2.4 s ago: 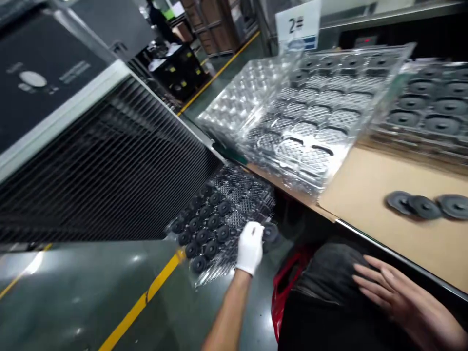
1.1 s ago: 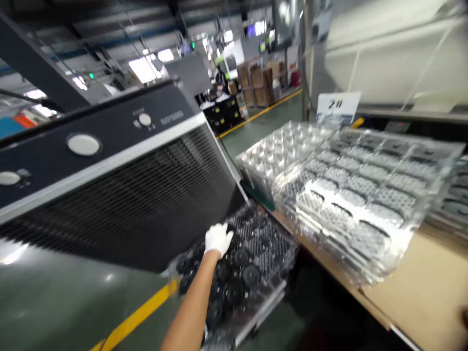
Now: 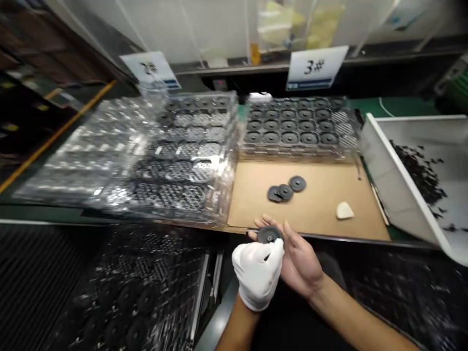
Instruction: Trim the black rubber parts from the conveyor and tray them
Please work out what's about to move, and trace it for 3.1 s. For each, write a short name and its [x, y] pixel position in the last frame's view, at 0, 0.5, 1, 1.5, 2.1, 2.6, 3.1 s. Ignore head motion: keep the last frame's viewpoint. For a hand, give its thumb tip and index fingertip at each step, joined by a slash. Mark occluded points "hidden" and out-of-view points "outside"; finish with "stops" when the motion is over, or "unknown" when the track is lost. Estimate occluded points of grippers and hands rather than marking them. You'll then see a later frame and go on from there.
black rubber disc: [269, 236] [318, 229] [317, 236] [314, 247] [317, 217] [317, 177] [314, 175]
left hand: [280, 247]/[278, 256] [291, 218]/[295, 215] [301, 227]/[305, 228] [291, 233]/[302, 237] unknown
right hand: [282, 218]/[264, 217] [319, 202]/[297, 210] [313, 204]/[289, 212] [316, 203]/[282, 220] [328, 178]/[292, 194] [334, 146]/[301, 158] [329, 148]/[300, 160]

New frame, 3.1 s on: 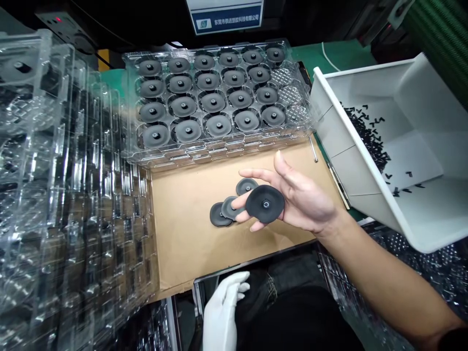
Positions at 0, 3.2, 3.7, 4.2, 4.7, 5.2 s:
black rubber disc: [265, 204] hidden [286, 197] stops
black rubber disc: hidden hidden [312, 213] [279, 254] [260, 221] [269, 207]
left hand: [234, 278]/[244, 276] [289, 238]/[280, 230] [258, 287]/[261, 272] [275, 254]/[278, 247] [267, 230]/[265, 230] [274, 216]/[270, 213]

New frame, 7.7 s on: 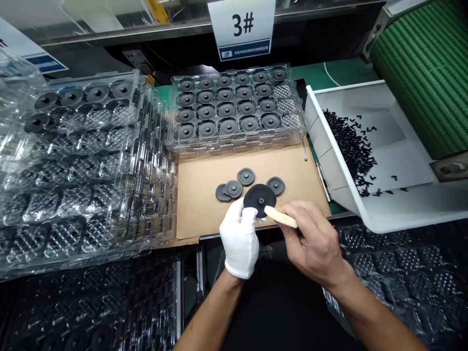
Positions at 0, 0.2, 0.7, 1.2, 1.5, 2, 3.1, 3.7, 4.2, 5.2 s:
black rubber disc: [260, 201] [255, 194] [261, 200] [257, 197] [266, 210] [263, 205] [256, 203] [264, 204] [265, 206] [264, 209]
cream wedge-shaped scraper: [281, 216] [279, 223] [286, 196] [279, 212] [282, 202] [276, 204] [292, 204] hidden hidden hidden
left hand: [250, 206]/[254, 200] [253, 205]/[259, 204] [259, 209]/[262, 203] [254, 208]/[258, 205] [257, 215]/[262, 206] [257, 213]/[262, 208] [250, 213]/[257, 209] [263, 215]/[265, 211] [264, 217]/[266, 213] [276, 205]/[264, 188]
right hand: [283, 223]/[276, 213] [282, 226]/[273, 217] [288, 202]/[281, 192] [282, 218]/[274, 207] [285, 207]/[277, 199] [280, 209]/[272, 203] [290, 206]/[289, 204] [277, 217]/[270, 191] [280, 211]/[271, 192] [281, 211]/[274, 206]

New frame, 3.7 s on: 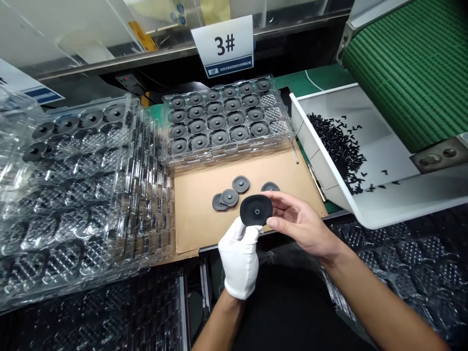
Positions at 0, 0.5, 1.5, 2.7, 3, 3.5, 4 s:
black rubber disc: [257, 211] [257, 212] [257, 215] [259, 212] [263, 216] [220, 189] [217, 205]
left hand: [257, 221]/[259, 217] [258, 224]/[260, 219] [269, 210]/[256, 195] [263, 218]/[260, 199] [259, 216]/[263, 201] [189, 177]/[229, 157] [180, 196]/[232, 172]
right hand: [268, 222]/[260, 197] [271, 216]/[261, 198] [273, 216]/[266, 212] [263, 218]/[262, 203] [264, 217]/[263, 203] [293, 212]/[292, 202] [296, 223]/[292, 212]

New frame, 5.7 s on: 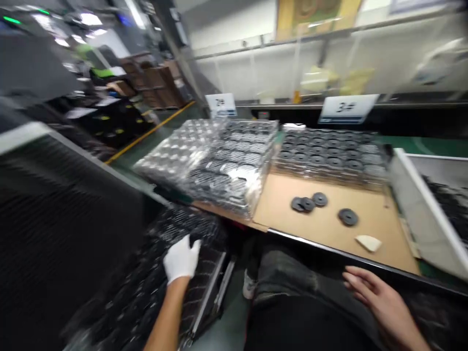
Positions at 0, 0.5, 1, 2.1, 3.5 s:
black rubber disc: [348, 217] [348, 217] hidden [321, 251] [296, 209]
clear ballpoint pen: hidden hidden hidden [399, 211] [328, 179]
right hand: [350, 276]/[347, 272] [348, 218]/[355, 209] [345, 203]/[350, 190] [396, 210]/[401, 205] [329, 184]/[328, 180]

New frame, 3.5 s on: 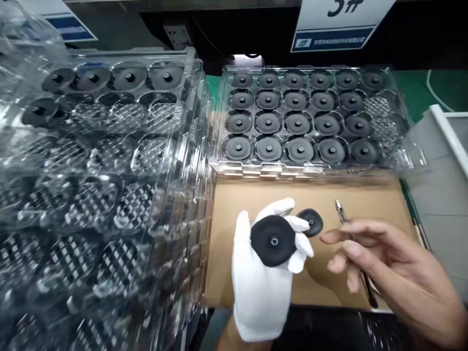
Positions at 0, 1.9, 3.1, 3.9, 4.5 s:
black rubber disc: [273, 241] [268, 245] [268, 251] [287, 255] [290, 252]
black rubber disc: hidden [345, 239] [360, 254] [383, 278] [385, 282]
clear ballpoint pen: [355, 252] [392, 256] [420, 281] [459, 314] [465, 321]
left hand: [247, 212]/[289, 207] [260, 216]/[293, 204] [265, 222]/[304, 215] [272, 231]/[316, 224] [279, 231]/[312, 227]
right hand: [350, 250]/[340, 226] [336, 264]/[366, 212] [348, 277]/[383, 225] [373, 302]/[411, 243] [373, 310]/[414, 249]

